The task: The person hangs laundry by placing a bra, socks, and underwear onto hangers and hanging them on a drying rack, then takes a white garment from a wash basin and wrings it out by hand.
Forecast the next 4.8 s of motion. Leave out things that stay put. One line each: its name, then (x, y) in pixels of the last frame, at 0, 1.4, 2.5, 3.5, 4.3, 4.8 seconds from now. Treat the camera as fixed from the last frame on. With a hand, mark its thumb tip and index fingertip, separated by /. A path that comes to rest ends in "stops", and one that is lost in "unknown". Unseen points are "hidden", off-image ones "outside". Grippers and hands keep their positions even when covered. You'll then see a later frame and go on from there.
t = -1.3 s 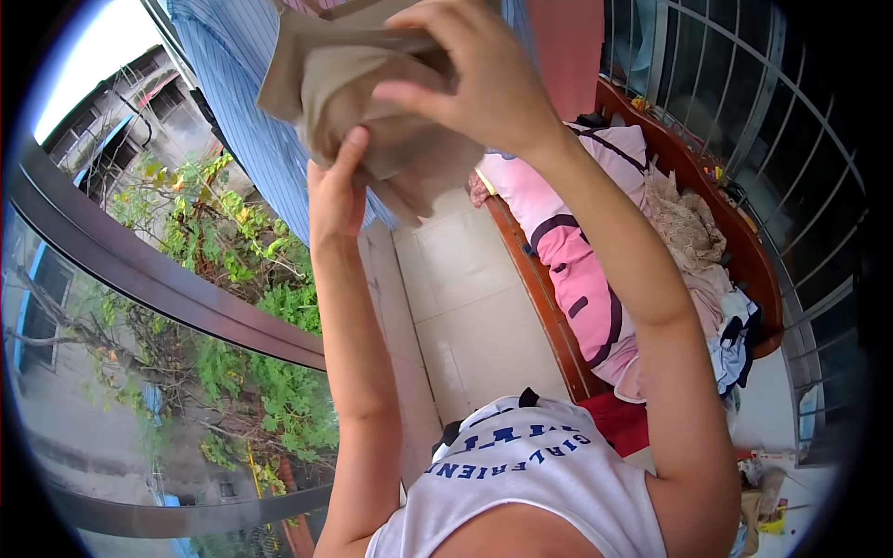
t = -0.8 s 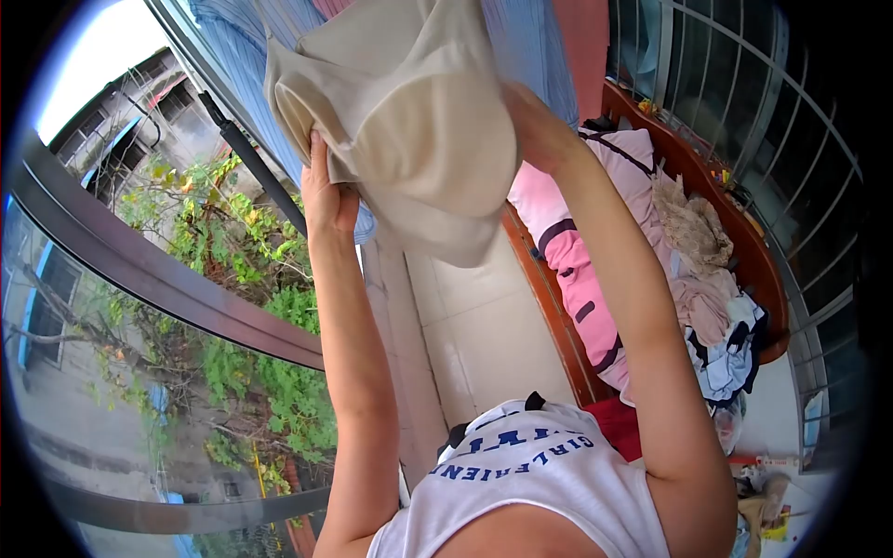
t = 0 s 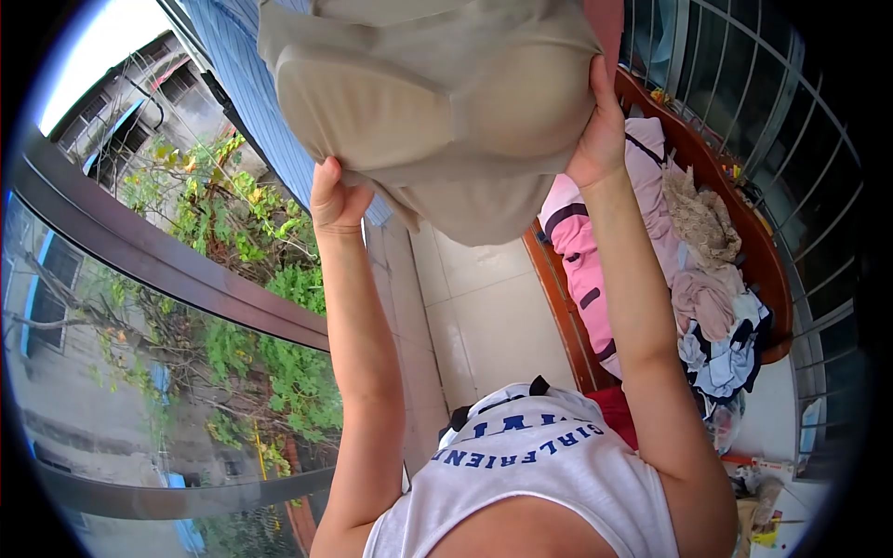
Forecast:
beige padded camisole bra: (440, 112) (446, 106) (462, 78) (450, 87) stops
left hand: (322, 165)/(340, 124) (382, 176)/(368, 155) (373, 142)/(381, 127) (625, 386)/(632, 382) outside (694, 556)/(688, 554)
right hand: (600, 61)/(546, 44) (579, 134)/(565, 120) (560, 120)/(545, 107) (634, 411)/(637, 398) (680, 548)/(678, 546) outside

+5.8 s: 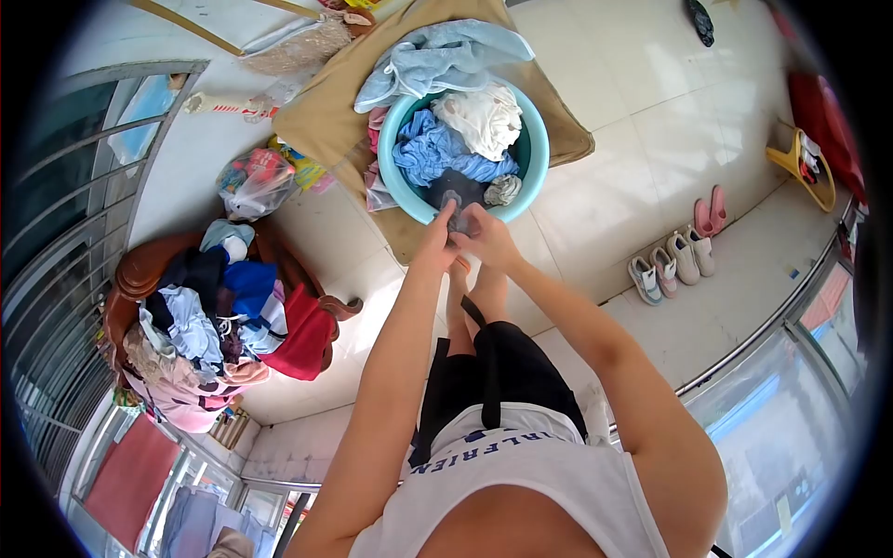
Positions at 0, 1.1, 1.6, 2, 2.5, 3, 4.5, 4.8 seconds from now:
gray sock: (455, 198) (472, 222) (379, 289) (376, 345) (376, 309) (226, 450) (226, 523) (229, 541)
gray sock: (459, 213) (480, 246) (384, 356) (379, 415) (377, 392) (240, 487) (261, 543) outside
left hand: (449, 199)/(459, 203) (461, 196)/(489, 214) (315, 331)/(372, 273) (422, 438)/(413, 387) (374, 390)/(401, 334) (226, 491)/(226, 482) (245, 551)/(238, 543) outside/(224, 557)
right hand: (455, 235)/(464, 221) (468, 156)/(461, 191) (346, 358)/(335, 260) (310, 395)/(315, 395) (316, 401)/(329, 398) (209, 501)/(211, 490) outside/(208, 555) outside

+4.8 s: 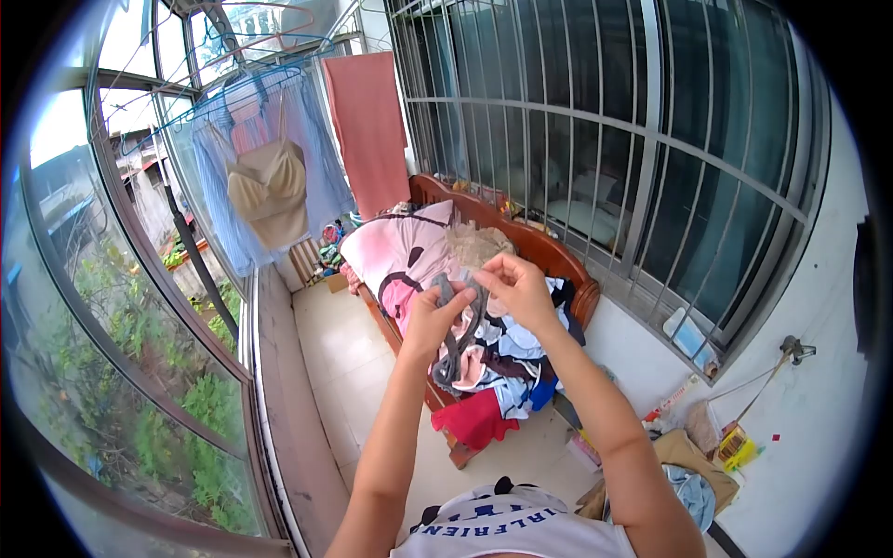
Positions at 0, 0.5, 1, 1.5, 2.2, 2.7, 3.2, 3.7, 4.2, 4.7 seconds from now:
gray sock: (472, 314) (469, 374) (539, 453) (677, 439) (716, 467) (710, 471) (680, 476) (675, 503) (665, 511) (673, 516)
gray sock: (445, 314) (410, 340) (503, 412) (635, 397) (698, 442) (686, 455) (631, 485) (629, 516) (625, 509) (626, 517)
left hand: (471, 293)/(471, 292) (448, 340)/(443, 345) (534, 414)/(528, 415) (668, 402)/(666, 389) (723, 444)/(726, 422) (713, 451)/(710, 441) (678, 423)/(654, 436) (662, 506)/(652, 508) (656, 513)/(653, 491) (658, 495)/(651, 493)
right hand: (481, 277)/(485, 278) (468, 356)/(467, 349) (554, 425)/(551, 423) (714, 407)/(702, 410) (736, 451)/(731, 446) (733, 440)/(723, 438) (688, 498)/(682, 491) (704, 477)/(695, 455) (695, 495)/(718, 450) (711, 493)/(712, 488)

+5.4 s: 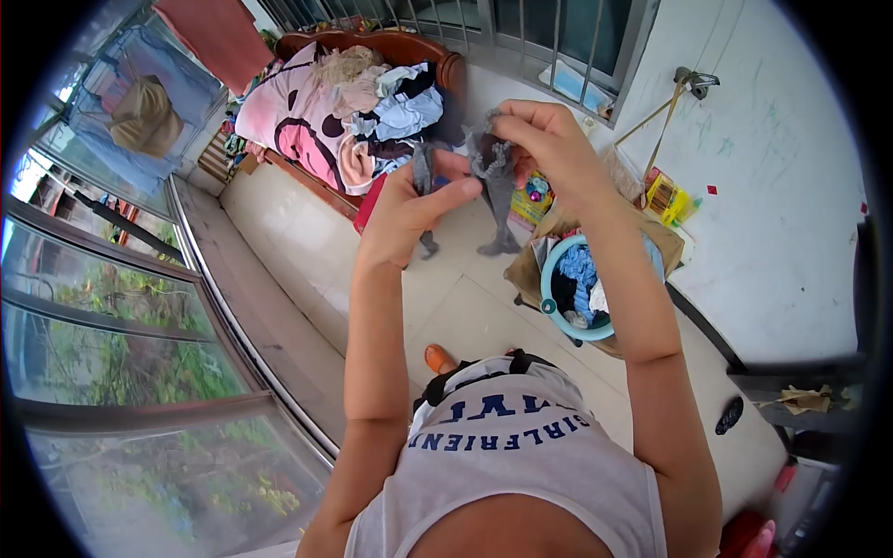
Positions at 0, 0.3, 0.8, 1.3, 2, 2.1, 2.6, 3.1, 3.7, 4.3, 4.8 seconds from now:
gray sock: (495, 179) (508, 205) (497, 175) (497, 155) (452, 139) (449, 143) (492, 173) (488, 177) (487, 137) (470, 104) (441, 184)
gray sock: (423, 188) (435, 192) (420, 196) (446, 174) (404, 166) (401, 164) (444, 192) (440, 177) (420, 210) (380, 197) (381, 125)
left hand: (468, 182)/(465, 170) (481, 181)/(476, 175) (441, 152)/(448, 159) (460, 133)/(469, 142) (438, 144)/(394, 105) (445, 153)/(395, 108) (493, 185)/(475, 158) (470, 165)/(482, 171) (453, 217)/(445, 208) (389, 154)/(413, 156) (408, 136)/(419, 107)
right hand: (495, 121)/(488, 137) (506, 114)/(496, 128) (518, 101)/(493, 119) (521, 85)/(503, 96) (493, 154)/(495, 140) (488, 166)/(490, 153) (490, 114)/(503, 115) (514, 87)/(522, 97) (527, 38)/(522, 49) (476, 48)/(472, 52) (410, 169)/(418, 164)

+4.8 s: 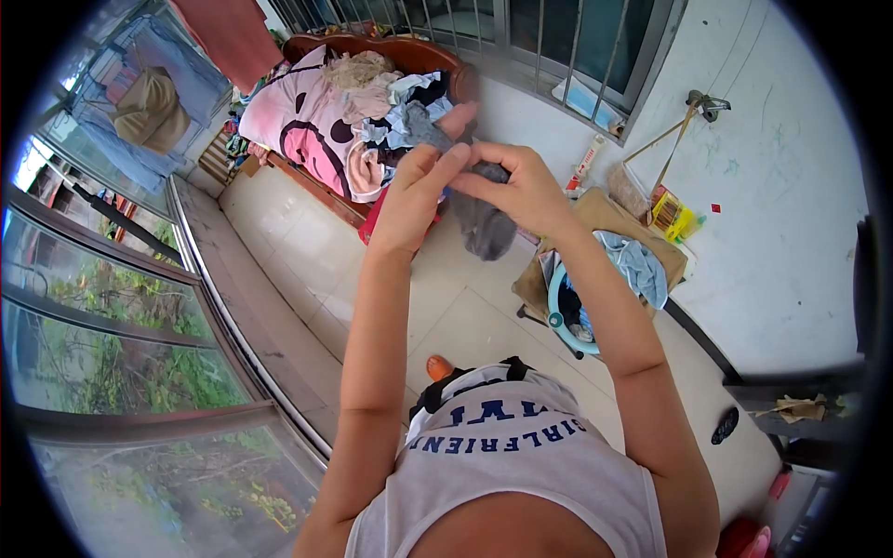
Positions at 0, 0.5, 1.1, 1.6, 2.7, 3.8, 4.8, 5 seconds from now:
gray sock: (490, 202) (508, 186) (530, 193) (546, 180) (555, 214) (563, 168) (533, 200) (534, 210)
gray sock: (431, 137) (468, 167) (481, 173) (484, 177) (456, 159) (509, 184) (473, 165) (459, 169)
left hand: (461, 151)/(468, 121) (464, 147)/(469, 131) (464, 138)/(465, 136) (479, 154)/(496, 148) (383, 142)/(386, 132) (493, 182)/(490, 173) (471, 174)/(456, 151) (475, 185)/(455, 149)
right hand: (460, 185)/(465, 179) (471, 175)/(477, 158) (489, 155)/(495, 152) (513, 139)/(521, 144) (529, 171)/(534, 181) (535, 102)/(534, 105) (518, 159)/(519, 176) (508, 171)/(506, 178)

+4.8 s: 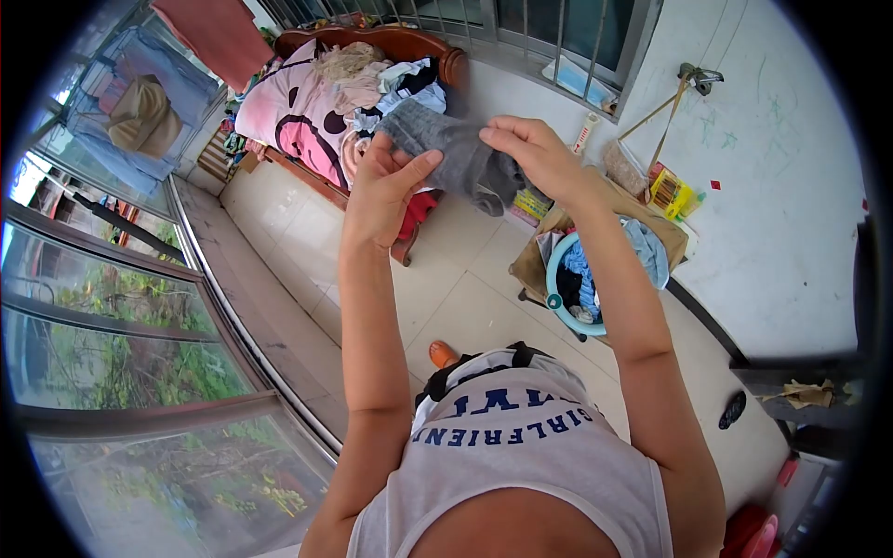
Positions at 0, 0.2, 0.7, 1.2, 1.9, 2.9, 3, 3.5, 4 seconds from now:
gray sock: (505, 174) (505, 185) (520, 163) (508, 183) (518, 198) (421, 156) (417, 152) (445, 48) (433, 70)
gray sock: (440, 144) (424, 148) (436, 156) (425, 148) (420, 145) (353, 96) (350, 96) (371, 84) (382, 84)
left hand: (435, 152)/(421, 131) (440, 163)/(420, 129) (423, 169)/(412, 151) (429, 166)/(402, 124) (403, 174)/(374, 98) (343, 107)/(338, 75) (332, 79)/(338, 64) (380, 86)/(367, 70) (383, 58)/(396, 45)
right hand: (486, 134)/(490, 152) (474, 146)/(476, 154) (485, 125)/(487, 128) (462, 155)/(471, 158) (486, 178)/(490, 180) (398, 110)/(401, 115) (384, 120)/(391, 121) (408, 20)/(401, 19) (379, 20)/(386, 39)

